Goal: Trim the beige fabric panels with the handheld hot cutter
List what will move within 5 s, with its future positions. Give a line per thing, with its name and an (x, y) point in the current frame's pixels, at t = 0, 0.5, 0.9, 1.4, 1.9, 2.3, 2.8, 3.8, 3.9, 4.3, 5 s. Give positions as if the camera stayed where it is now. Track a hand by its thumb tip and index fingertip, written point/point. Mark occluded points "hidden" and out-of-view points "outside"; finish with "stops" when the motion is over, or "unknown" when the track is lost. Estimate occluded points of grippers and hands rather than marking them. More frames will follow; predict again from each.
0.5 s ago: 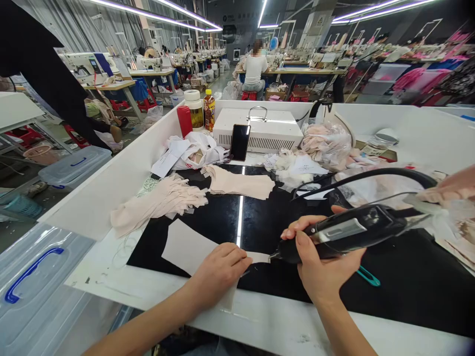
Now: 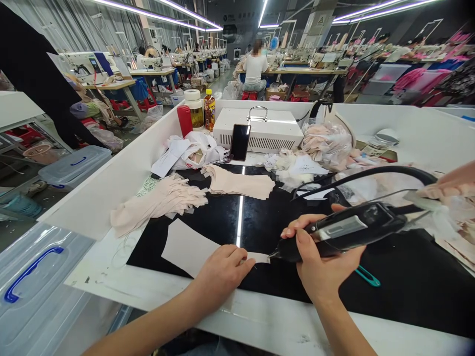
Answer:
black handheld hot cutter: (344, 228) (319, 223) (335, 225) (338, 229) (326, 234) (342, 235) (347, 241) (358, 261) (359, 261) (361, 266) (329, 239)
left hand: (241, 262)/(254, 262) (245, 265)/(253, 262) (242, 263)/(254, 261) (242, 263)/(250, 265) (243, 265)/(250, 265) (240, 264)/(250, 265) (225, 261)/(240, 258) (237, 273)/(242, 266) (250, 286)/(248, 265) (261, 313)/(260, 269) (262, 314)/(263, 266)
right hand: (292, 225)/(333, 210) (273, 222)/(308, 203) (286, 221)/(324, 206) (287, 226)/(322, 209) (280, 231)/(312, 213) (289, 231)/(325, 214) (292, 236)/(331, 219) (296, 250)/(337, 231) (296, 250)/(337, 232) (296, 255)/(335, 235) (279, 234)/(311, 217)

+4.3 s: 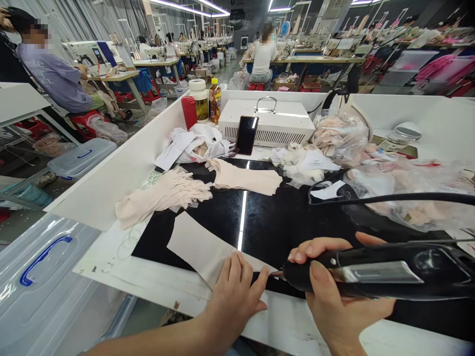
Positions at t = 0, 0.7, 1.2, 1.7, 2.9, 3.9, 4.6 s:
black handheld hot cutter: (380, 270) (345, 239) (328, 230) (319, 226) (315, 221) (356, 233) (371, 250)
left hand: (264, 308)/(264, 265) (265, 309)/(267, 263) (266, 311)/(267, 265) (270, 311)/(267, 264) (272, 310)/(269, 263) (250, 272)/(252, 262) (210, 255)/(228, 246)
right hand: (306, 254)/(351, 235) (288, 232)/(324, 215) (278, 226)/(310, 209) (270, 223)/(300, 205) (268, 221)/(299, 202) (301, 225)/(341, 205) (312, 238)/(354, 218)

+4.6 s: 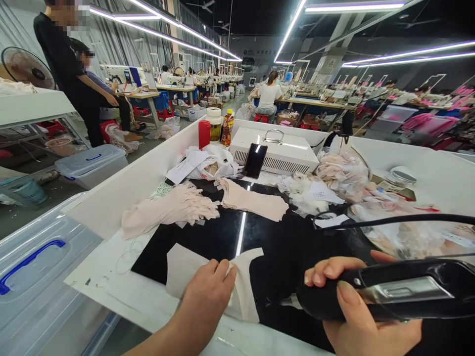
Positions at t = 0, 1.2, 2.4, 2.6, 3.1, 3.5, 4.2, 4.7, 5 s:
black handheld hot cutter: (393, 291) (381, 300) (380, 303) (380, 303) (376, 302) (357, 282) (340, 263) (351, 282) (354, 285)
beige fabric panel: (212, 274) (221, 281) (210, 283) (210, 283) (209, 283) (209, 284) (208, 284) (211, 303) (208, 298)
left hand: (211, 279)/(230, 271) (222, 283)/(224, 275) (251, 313)/(255, 304) (249, 311)/(257, 304) (244, 305)/(255, 302) (242, 307)/(258, 300) (243, 305)/(256, 302) (261, 342)/(260, 312) (255, 316)/(254, 301)
right hand: (331, 271)/(371, 254) (315, 285)/(354, 263) (305, 288)/(346, 265) (305, 286)/(347, 265) (308, 287)/(347, 265) (303, 268)/(342, 250) (289, 252)/(327, 239) (291, 267)/(328, 249) (293, 271)/(331, 253)

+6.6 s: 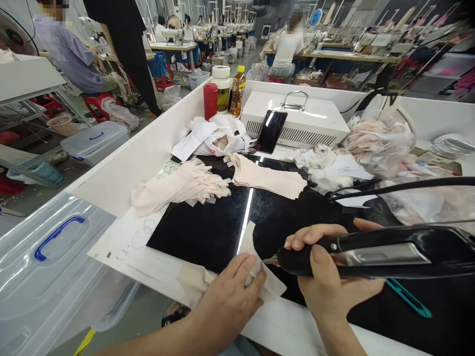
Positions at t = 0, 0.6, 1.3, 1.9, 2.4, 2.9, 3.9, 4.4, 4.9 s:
beige fabric panel: (230, 275) (237, 283) (237, 287) (236, 290) (237, 292) (237, 291) (238, 288) (242, 284) (238, 277)
left hand: (266, 291)/(264, 270) (241, 244)/(252, 246) (250, 277)/(257, 260) (250, 279)/(257, 262) (252, 278)/(260, 261) (252, 277)/(259, 261) (251, 278)/(260, 261) (247, 272)/(259, 259) (236, 244)/(250, 238)
right hand: (306, 236)/(354, 223) (307, 241)/(356, 226) (308, 242)/(355, 226) (312, 239)/(360, 224) (304, 230)/(351, 217) (298, 223)/(342, 212) (289, 209)/(327, 200) (282, 206)/(320, 197) (308, 209)/(347, 207)

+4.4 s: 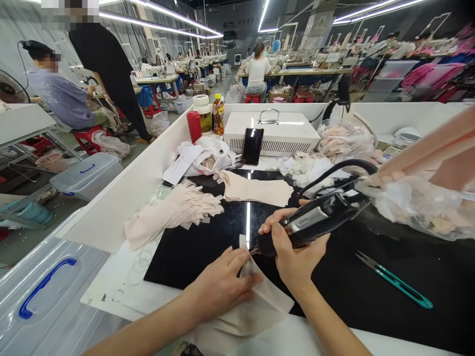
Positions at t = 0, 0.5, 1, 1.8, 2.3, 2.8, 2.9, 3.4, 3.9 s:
black handheld hot cutter: (313, 219) (415, 222) hidden hidden hidden hidden hidden hidden hidden
beige fabric panel: (249, 308) (244, 301) (237, 293) (238, 244) (245, 192) (244, 189) (244, 190) (246, 188) (258, 190)
left hand: (253, 293)/(262, 277) (237, 263)/(250, 254) (228, 248)/(235, 253) (210, 204)/(207, 206) (221, 172)/(220, 175) unknown
right hand: (269, 220)/(301, 206) (293, 219)/(326, 212) (319, 276)/(333, 279) (238, 222)/(236, 230) (248, 189)/(249, 188) (257, 182)/(259, 179) (257, 182)/(258, 179) (247, 190)/(248, 186) (249, 209)/(244, 213)

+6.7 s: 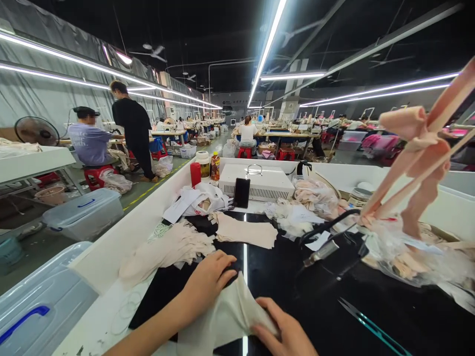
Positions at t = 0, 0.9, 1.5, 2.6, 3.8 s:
black handheld hot cutter: (330, 249) (390, 285) (330, 259) (302, 245) (298, 246)
beige fabric panel: (226, 314) (238, 335) (238, 337) (234, 340) (232, 335)
left hand: (233, 275)/(238, 270) (269, 325)/(272, 318) (280, 329)/(273, 314) (277, 329)/(273, 317) (273, 324)/(272, 312)
right hand: (251, 328)/(249, 314) (354, 318)/(375, 289) (303, 260)/(338, 243) (285, 253)/(305, 238) (277, 253)/(296, 240)

